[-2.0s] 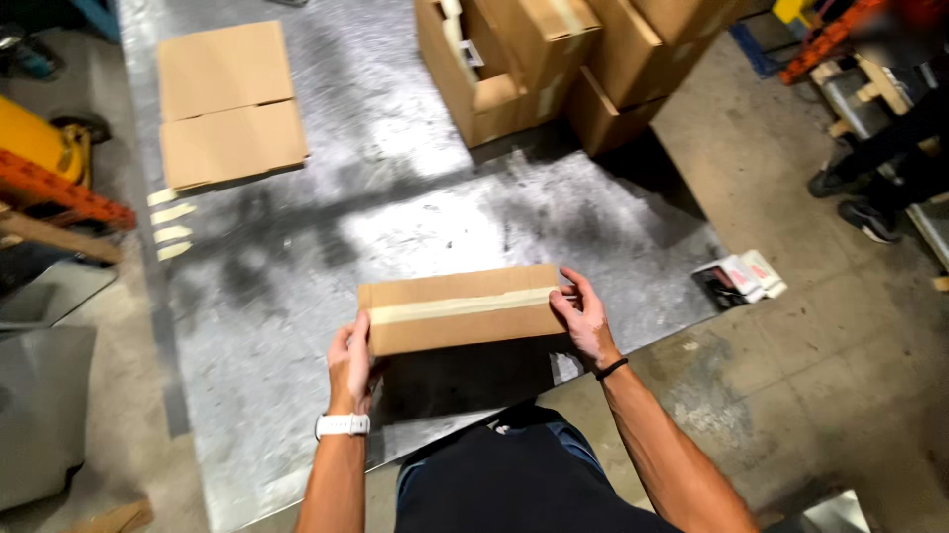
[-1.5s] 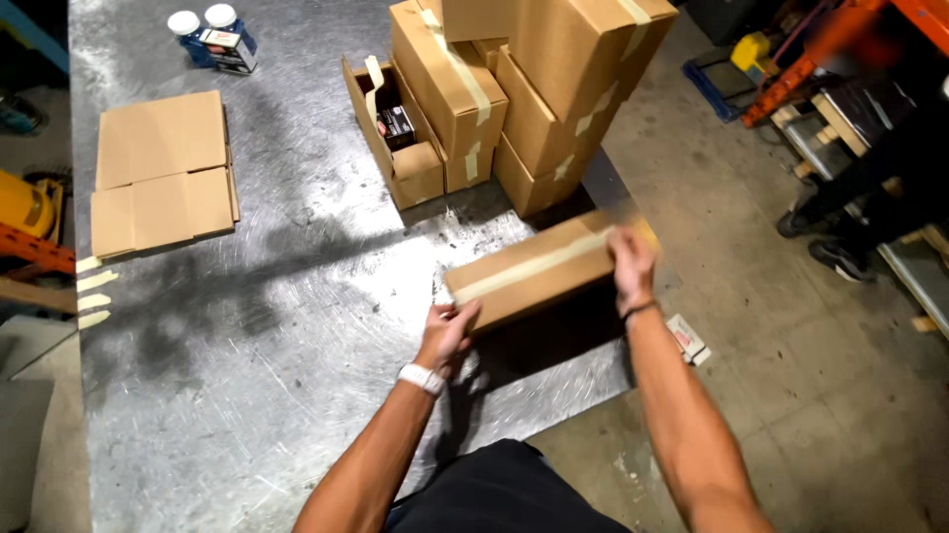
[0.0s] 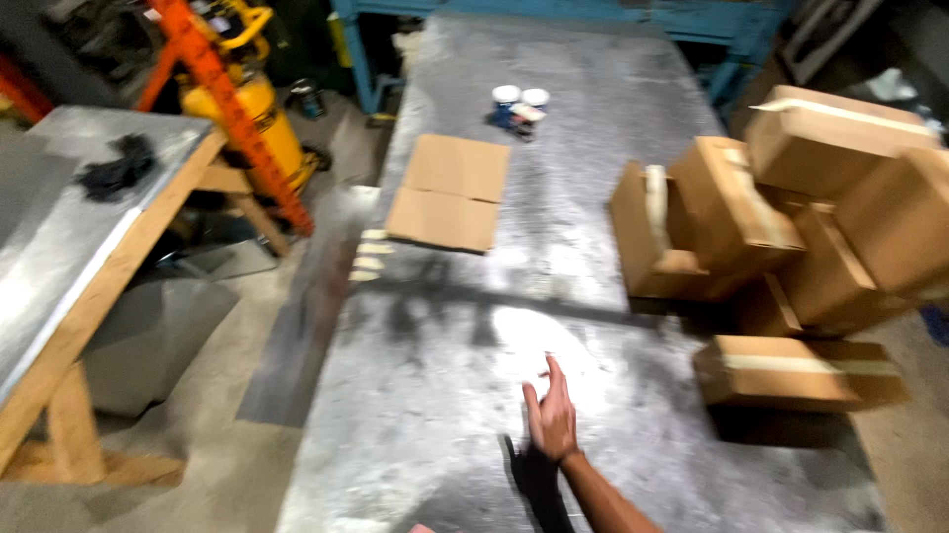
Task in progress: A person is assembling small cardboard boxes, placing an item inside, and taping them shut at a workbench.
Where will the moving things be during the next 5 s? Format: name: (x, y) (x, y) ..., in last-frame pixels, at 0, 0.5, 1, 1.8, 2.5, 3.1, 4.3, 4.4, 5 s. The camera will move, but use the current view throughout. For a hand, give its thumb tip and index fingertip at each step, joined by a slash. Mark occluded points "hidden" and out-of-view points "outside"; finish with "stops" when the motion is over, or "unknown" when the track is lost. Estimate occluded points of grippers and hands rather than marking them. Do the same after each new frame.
small cardboard box with printed stamps: (448, 191) (448, 191) (458, 176) (534, 418) (553, 493) (547, 475) hidden hidden hidden
strip of masking tape: (363, 275) (363, 275) (363, 275) (363, 275) (363, 275) (363, 275) (363, 275) (346, 288) (185, 294)
right hand: (529, 386)/(548, 357) (467, 248)/(500, 248) (504, 208)/(501, 217) (674, 437)/(694, 415) (613, 499)/(578, 498) (574, 493)/(609, 419) unknown

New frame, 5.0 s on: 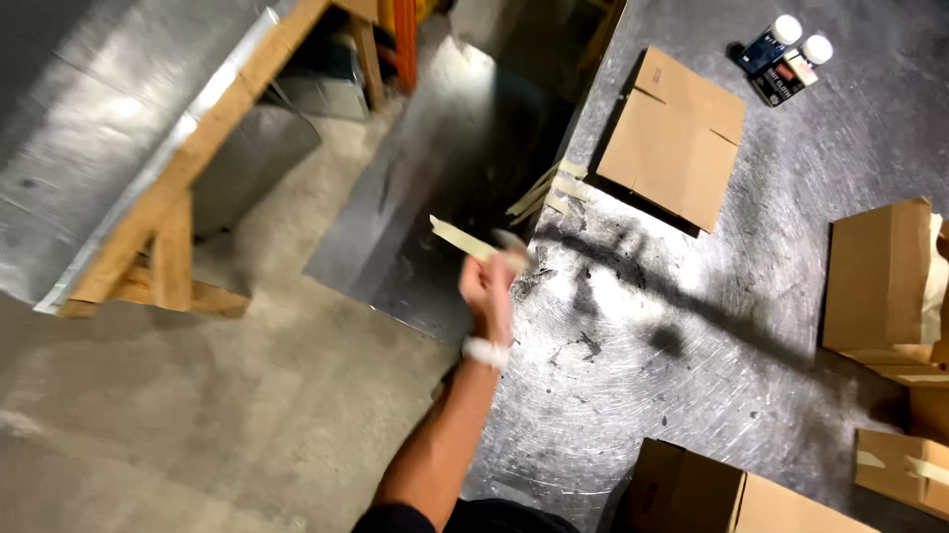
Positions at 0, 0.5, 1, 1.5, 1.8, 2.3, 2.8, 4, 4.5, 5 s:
small cardboard box with printed stamps: hidden outside outside outside outside outside outside outside outside (776, 532)
strip of masking tape: (472, 243) outside outside outside outside outside outside outside outside outside
left hand: (497, 257)/(498, 261) outside/(790, 531) (782, 518)/(764, 501) outside outside outside outside (726, 506)/(705, 498) (742, 526)/(735, 528) (718, 495)/(703, 489)

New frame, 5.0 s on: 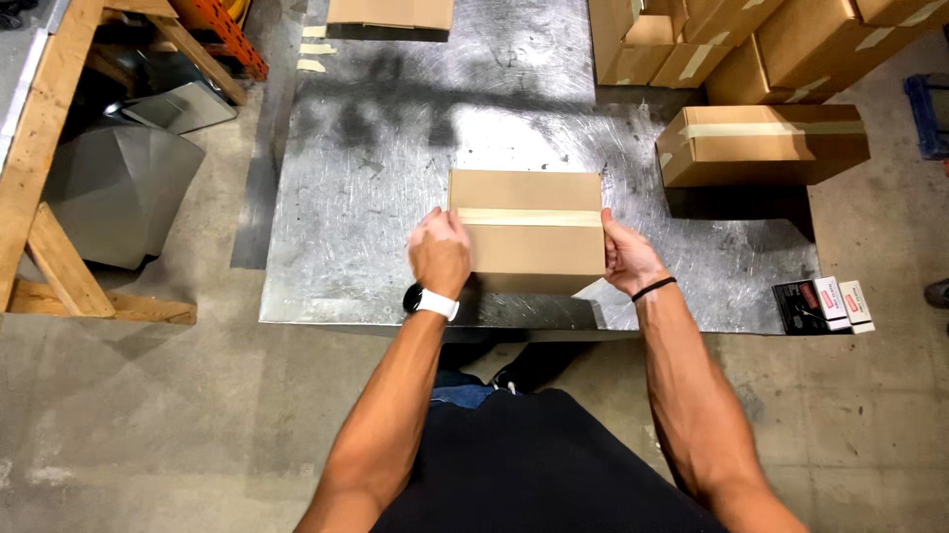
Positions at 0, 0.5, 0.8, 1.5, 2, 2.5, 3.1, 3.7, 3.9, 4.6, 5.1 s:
small cardboard box with printed stamps: (526, 228) (524, 220) (513, 214) (544, 136) (555, 232) (530, 252) (515, 256) (533, 265) (553, 253) stops
black and white product pack with red logo: (816, 305) (816, 305) (816, 305) (816, 305) (816, 305) (816, 305) (798, 307) (554, 226) (520, 247) (498, 245) (526, 275)
strip of masking tape: (528, 218) (527, 213) (512, 210) (536, 200) hidden hidden hidden hidden hidden hidden hidden
left hand: (457, 215)/(459, 222) (466, 201)/(442, 220) (457, 201)/(438, 213) (407, 199)/(434, 168) (456, 231)/(465, 218) (480, 279)/(469, 238) (467, 279)/(458, 242) (490, 274)/(480, 262) (504, 270)/(461, 235) (500, 272)/(470, 234) (519, 309)/(500, 284)
right hand: (604, 208)/(611, 248) (461, 277)/(475, 224) (505, 272)/(544, 207) (722, 214)/(690, 158) (666, 268)/(629, 274) (776, 318)/(824, 310) (783, 313)/(800, 317) (584, 218)/(576, 197) (621, 208)/(629, 210) (520, 262)/(515, 241) (581, 283)/(593, 270)

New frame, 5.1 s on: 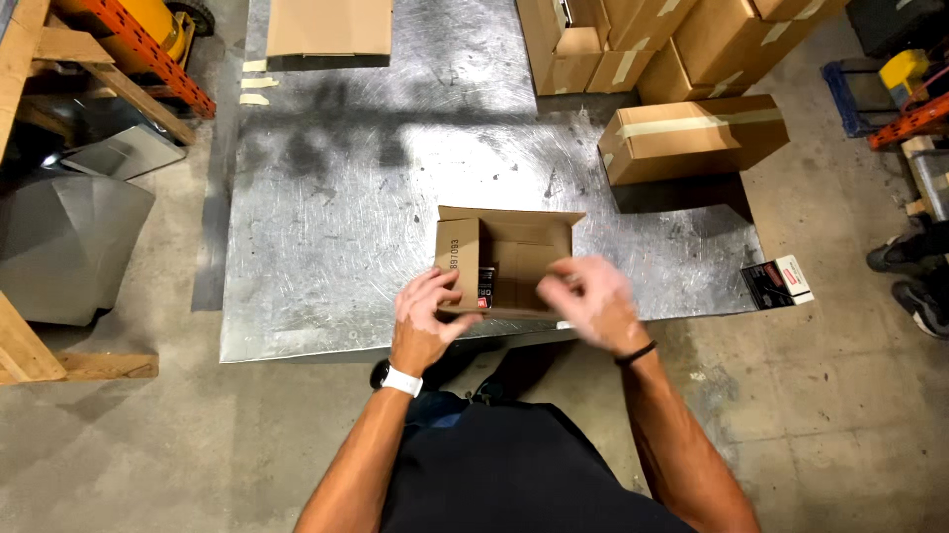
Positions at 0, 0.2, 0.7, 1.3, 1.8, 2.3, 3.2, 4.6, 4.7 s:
small cardboard box with printed stamps: (504, 264) (503, 258) (501, 257) (409, 221) (403, 226) (396, 213) (393, 218) stops
strip of masking tape: (254, 99) (254, 99) (254, 99) (254, 99) (294, 131) (126, 107) (364, 226) (361, 210) (361, 210)
left hand: (484, 320)/(463, 298) (477, 302)/(458, 282) (474, 280)/(434, 245) (271, 209)/(278, 208) (294, 134)/(315, 142) (180, 122)/(187, 126) (387, 207)/(385, 216) (314, 208)/(312, 213) (316, 208)/(313, 212)
right hand: (539, 287)/(549, 273) (520, 293)/(529, 267) (510, 276)/(506, 244) (386, 244)/(399, 212) (390, 250)/(399, 221) (378, 240)/(391, 205) (416, 230)/(421, 225) (421, 211)/(430, 214) (419, 210)/(429, 212)

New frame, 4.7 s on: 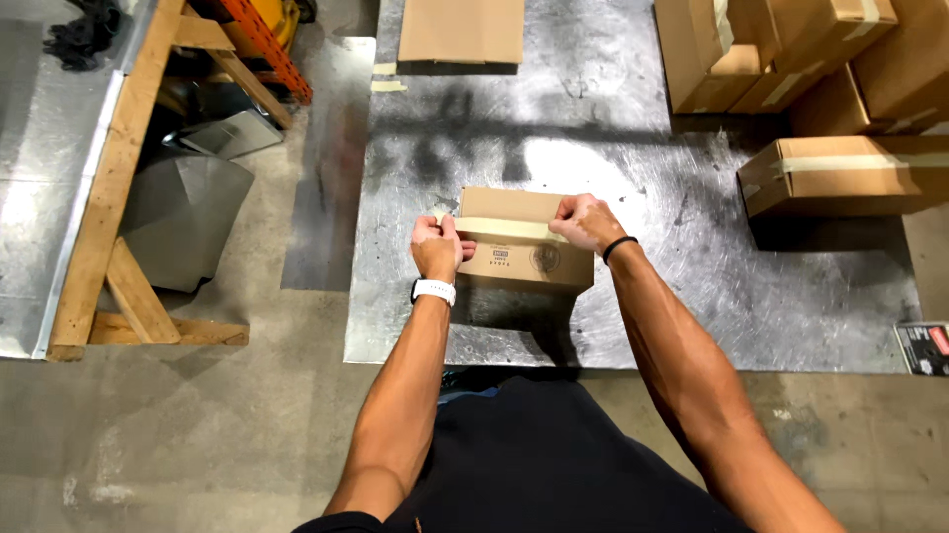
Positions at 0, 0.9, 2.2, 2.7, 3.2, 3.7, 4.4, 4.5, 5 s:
small cardboard box with printed stamps: (525, 238) (529, 237) (530, 236) (532, 234) (530, 235) (534, 240) (543, 249) (543, 250) (522, 240)
strip of masking tape: (504, 228) (513, 229) (530, 229) (533, 227) (520, 219) (517, 218) (522, 226) (527, 229) (526, 220)
left hand: (448, 217)/(441, 219) (458, 222)/(448, 230) (481, 217)/(460, 215) (475, 215)/(473, 221) (471, 212)/(473, 226) (508, 228)/(473, 225) (474, 219)/(472, 221) (480, 217)/(477, 226) (478, 215)/(461, 217)
right hand: (549, 228)/(557, 229) (571, 221)/(575, 222) (584, 229)/(604, 240) (603, 244)/(607, 247) (532, 255)/(565, 218) (543, 216)/(587, 228) (600, 229)/(606, 234) (600, 228)/(603, 237) (589, 253)/(598, 250)

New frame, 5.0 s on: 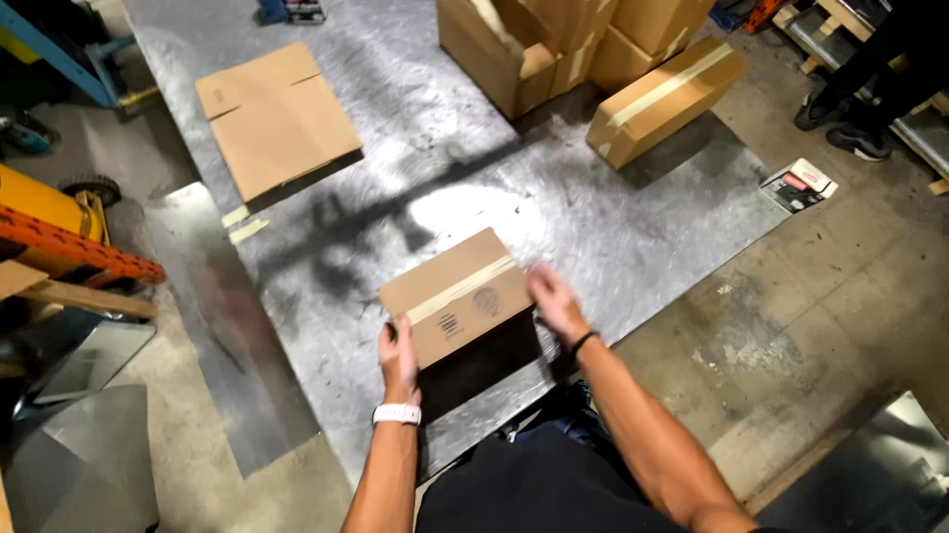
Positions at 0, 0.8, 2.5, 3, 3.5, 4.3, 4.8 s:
small cardboard box with printed stamps: (455, 296) (672, 197) (705, 141) stops
small brown cardboard box: (277, 121) (277, 121) (277, 121) (296, 111) (322, 70) (547, 240) (562, 253)
strip of masking tape: (460, 289) (727, 164) (742, 120) stops
left hand: (412, 307)/(395, 316) (699, 208)/(650, 214) unknown
right hand: (525, 281)/(528, 272) (762, 157)/(755, 158) (517, 272)/(512, 234) (374, 125)/(389, 141) (420, 82)/(419, 65) (620, 235)/(630, 198) (640, 250)/(624, 235)

